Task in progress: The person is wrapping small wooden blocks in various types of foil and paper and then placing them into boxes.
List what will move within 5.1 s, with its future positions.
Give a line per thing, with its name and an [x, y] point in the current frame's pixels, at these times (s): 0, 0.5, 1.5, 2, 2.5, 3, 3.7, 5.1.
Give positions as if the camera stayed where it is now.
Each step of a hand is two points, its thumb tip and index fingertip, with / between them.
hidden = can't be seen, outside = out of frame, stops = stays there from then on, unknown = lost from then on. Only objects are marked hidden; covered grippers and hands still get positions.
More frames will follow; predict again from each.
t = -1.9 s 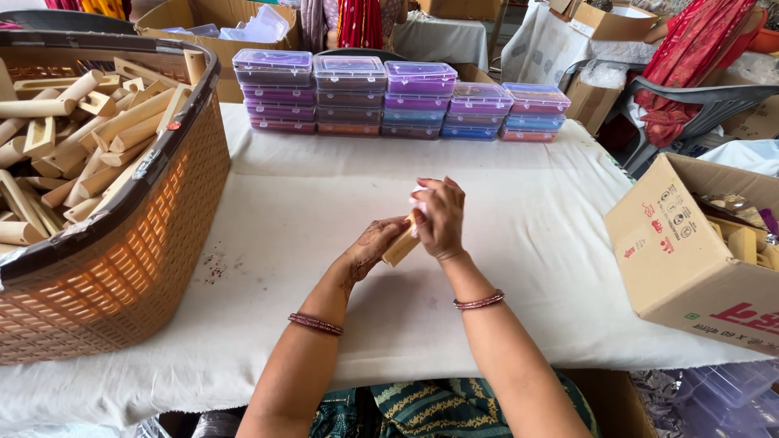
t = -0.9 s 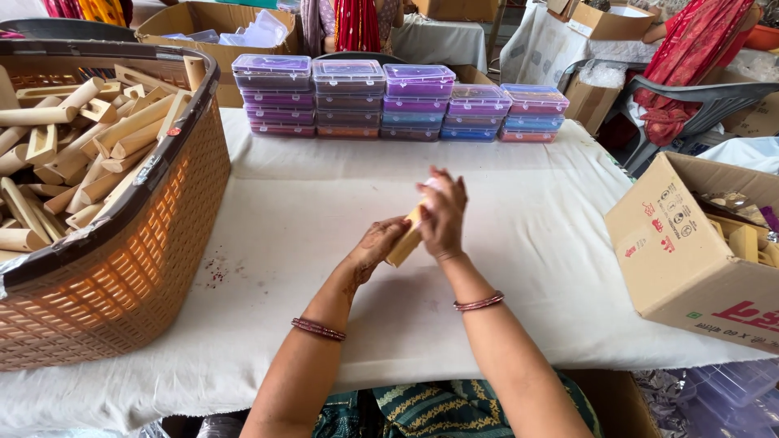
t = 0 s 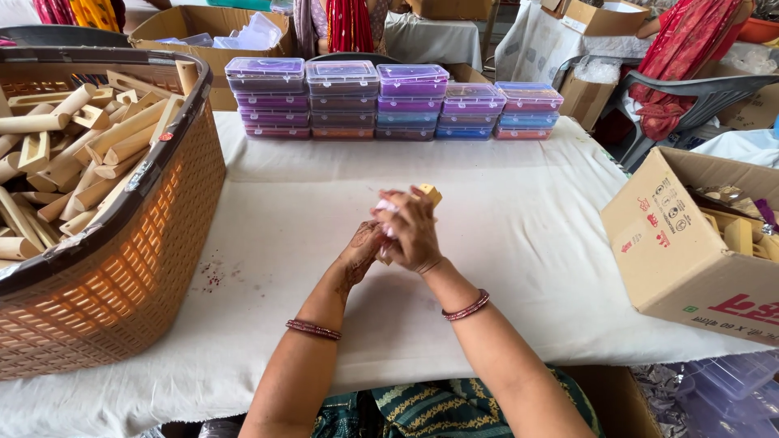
slotted wooden block: [410, 219] [406, 232] [412, 230] [408, 218] [409, 224] [359, 189] [389, 225] [388, 229]
pale pink cloth: [386, 213] [433, 205] [443, 197] [397, 220] [431, 195] [380, 245] [421, 221] [415, 235]
left hand: [389, 220]/[401, 218] [397, 226]/[398, 225] [400, 225]/[405, 221] [388, 216]/[402, 211] [406, 219]/[411, 208] [360, 202]/[344, 185] [391, 238]/[368, 221] [379, 252]/[356, 199]
right hand: [374, 234]/[373, 211] [444, 184]/[437, 188] [456, 186]/[451, 184] [383, 234]/[377, 195] [433, 187]/[450, 160] [367, 222]/[370, 189] [420, 221]/[414, 214] [404, 207]/[414, 213]

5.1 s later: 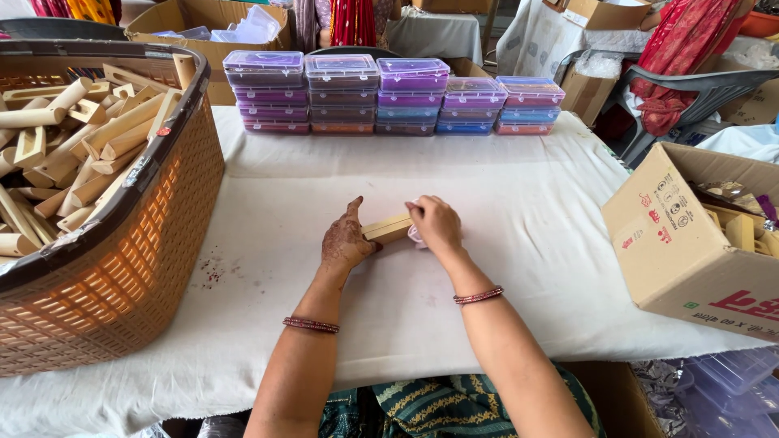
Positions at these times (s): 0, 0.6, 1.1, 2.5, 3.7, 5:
slotted wooden block: [389, 227] [394, 231] [407, 226] [411, 224] [400, 228] [393, 229]
pale pink cloth: [416, 234] [448, 215] [381, 229] [376, 223] [431, 206] [389, 212]
right hand: [405, 205]/[415, 211] [403, 213]/[405, 214] [381, 234]/[372, 219] [378, 220]/[377, 211] [433, 207]/[440, 203] [386, 217]/[390, 202]

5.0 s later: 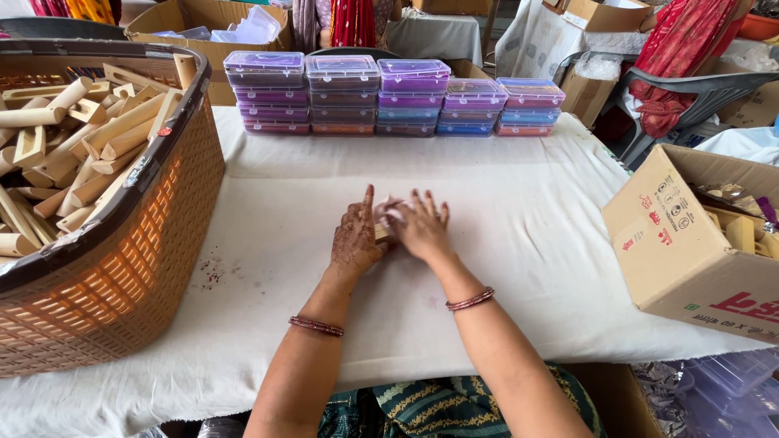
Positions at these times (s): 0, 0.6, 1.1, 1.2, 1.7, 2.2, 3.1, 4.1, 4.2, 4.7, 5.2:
slotted wooden block: [392, 229] [386, 182] [413, 218] [413, 214] [411, 201] [393, 205] [391, 187] [403, 225] [397, 226] [374, 232] [389, 233]
pale pink cloth: [388, 212] [391, 196] [436, 176] [443, 190] [376, 209] [413, 199] [387, 211] [367, 212] [371, 215] [379, 209] [417, 210]
left hand: [389, 250]/[368, 186] [374, 199]/[376, 193] [398, 220]/[407, 214] [394, 218]/[401, 213] [379, 209]/[392, 211] [375, 208]/[387, 205] [389, 214]/[389, 193] [375, 240]/[366, 227] [371, 249]/[363, 222] [363, 251]/[351, 209] [363, 252]/[351, 202]
right hand: [386, 217]/[389, 202] [417, 199]/[408, 176] [430, 184]/[429, 169] [450, 184]/[441, 185] [369, 230]/[367, 201] [421, 196]/[419, 180] [413, 197]/[408, 180] [374, 220]/[372, 207] [373, 226]/[372, 204] [382, 219]/[381, 208] [420, 204]/[423, 200]

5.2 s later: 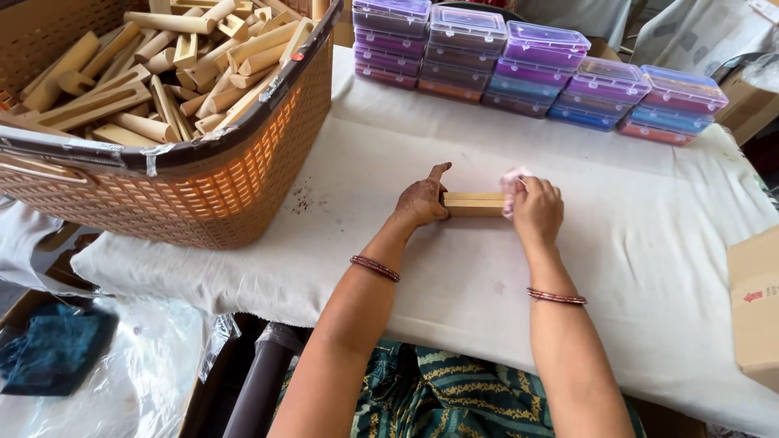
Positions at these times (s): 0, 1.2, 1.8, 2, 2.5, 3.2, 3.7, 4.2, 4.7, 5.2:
slotted wooden block: [476, 204] [476, 205] [474, 202] [481, 205] [474, 206] [479, 210] [503, 208] [491, 210] [500, 172] [508, 203]
pale pink cloth: [512, 189] [505, 193] [499, 188] [517, 189] [489, 196] [501, 195] [503, 209] [505, 222] [466, 184] [533, 173]
left hand: [444, 216]/[446, 163] [452, 223]/[449, 161] [447, 218]/[446, 158] [455, 220]/[448, 155] [456, 222]/[450, 158] [459, 225]/[457, 164] [457, 211]/[467, 154] [490, 225]/[486, 195] [471, 177]/[486, 177] [506, 207]/[516, 194]
right hand: [518, 183]/[522, 180] [513, 198]/[520, 185] [476, 197]/[483, 181] [520, 191]/[514, 188] [487, 194]/[492, 191] [494, 200]/[493, 197] [460, 204]/[463, 193] [518, 194]/[514, 194] [459, 200]/[467, 168] [540, 181]/[564, 163]

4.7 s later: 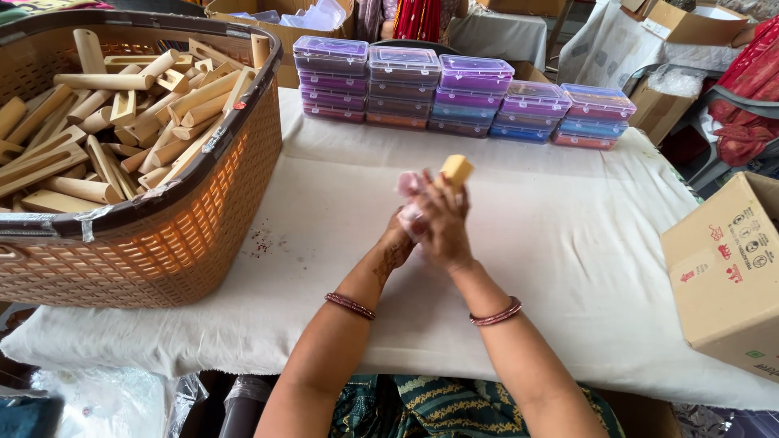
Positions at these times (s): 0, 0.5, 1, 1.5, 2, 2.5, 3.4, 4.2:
slotted wooden block: [443, 189] [456, 216] [396, 176] [424, 226] [442, 227] [444, 228] [447, 230] [453, 229]
pale pink cloth: [413, 203] [473, 185] [420, 218] [435, 218] [473, 220] [429, 223] [470, 215] hidden
left hand: [419, 197]/[434, 195] [454, 220]/[462, 207] [400, 186]/[383, 163] [428, 241]/[413, 218] [430, 235]/[411, 201] [439, 225]/[408, 170] [428, 253]/[411, 183] [416, 233]/[402, 185]
right hand: [408, 219]/[411, 189] [479, 192]/[498, 173] [420, 217]/[420, 188] [445, 205]/[438, 197] [482, 211]/[487, 200] [434, 216]/[436, 202] [486, 205]/[488, 193] [416, 227]/[416, 213]

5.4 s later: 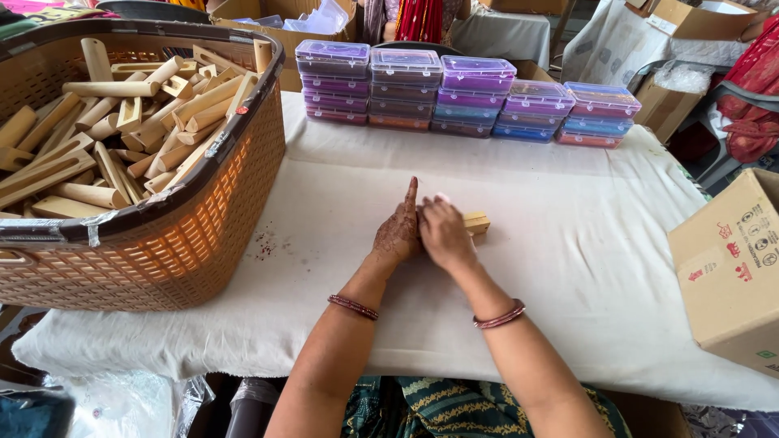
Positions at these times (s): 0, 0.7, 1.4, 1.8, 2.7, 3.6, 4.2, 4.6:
slotted wooden block: [460, 226] [447, 195] [452, 218] [450, 229] [436, 229] [446, 229] [437, 218] [417, 184]
pale pink cloth: [439, 200] [431, 181] [474, 180] [481, 179] [472, 218] [426, 201] [448, 205] [425, 188]
left hand: [421, 219]/[411, 179] [433, 215]/[440, 206] [443, 216]/[449, 207] [444, 215]/[454, 221] [414, 247]/[408, 199] [417, 247]/[414, 180] [418, 221]/[424, 198] [401, 197]/[416, 191]
right hand: [426, 216]/[421, 208] [447, 200]/[445, 176] [469, 190]/[485, 166] [454, 202]/[456, 189] [472, 206]/[475, 202] [423, 215]/[420, 206] [457, 211]/[466, 209] [406, 227]/[401, 208]

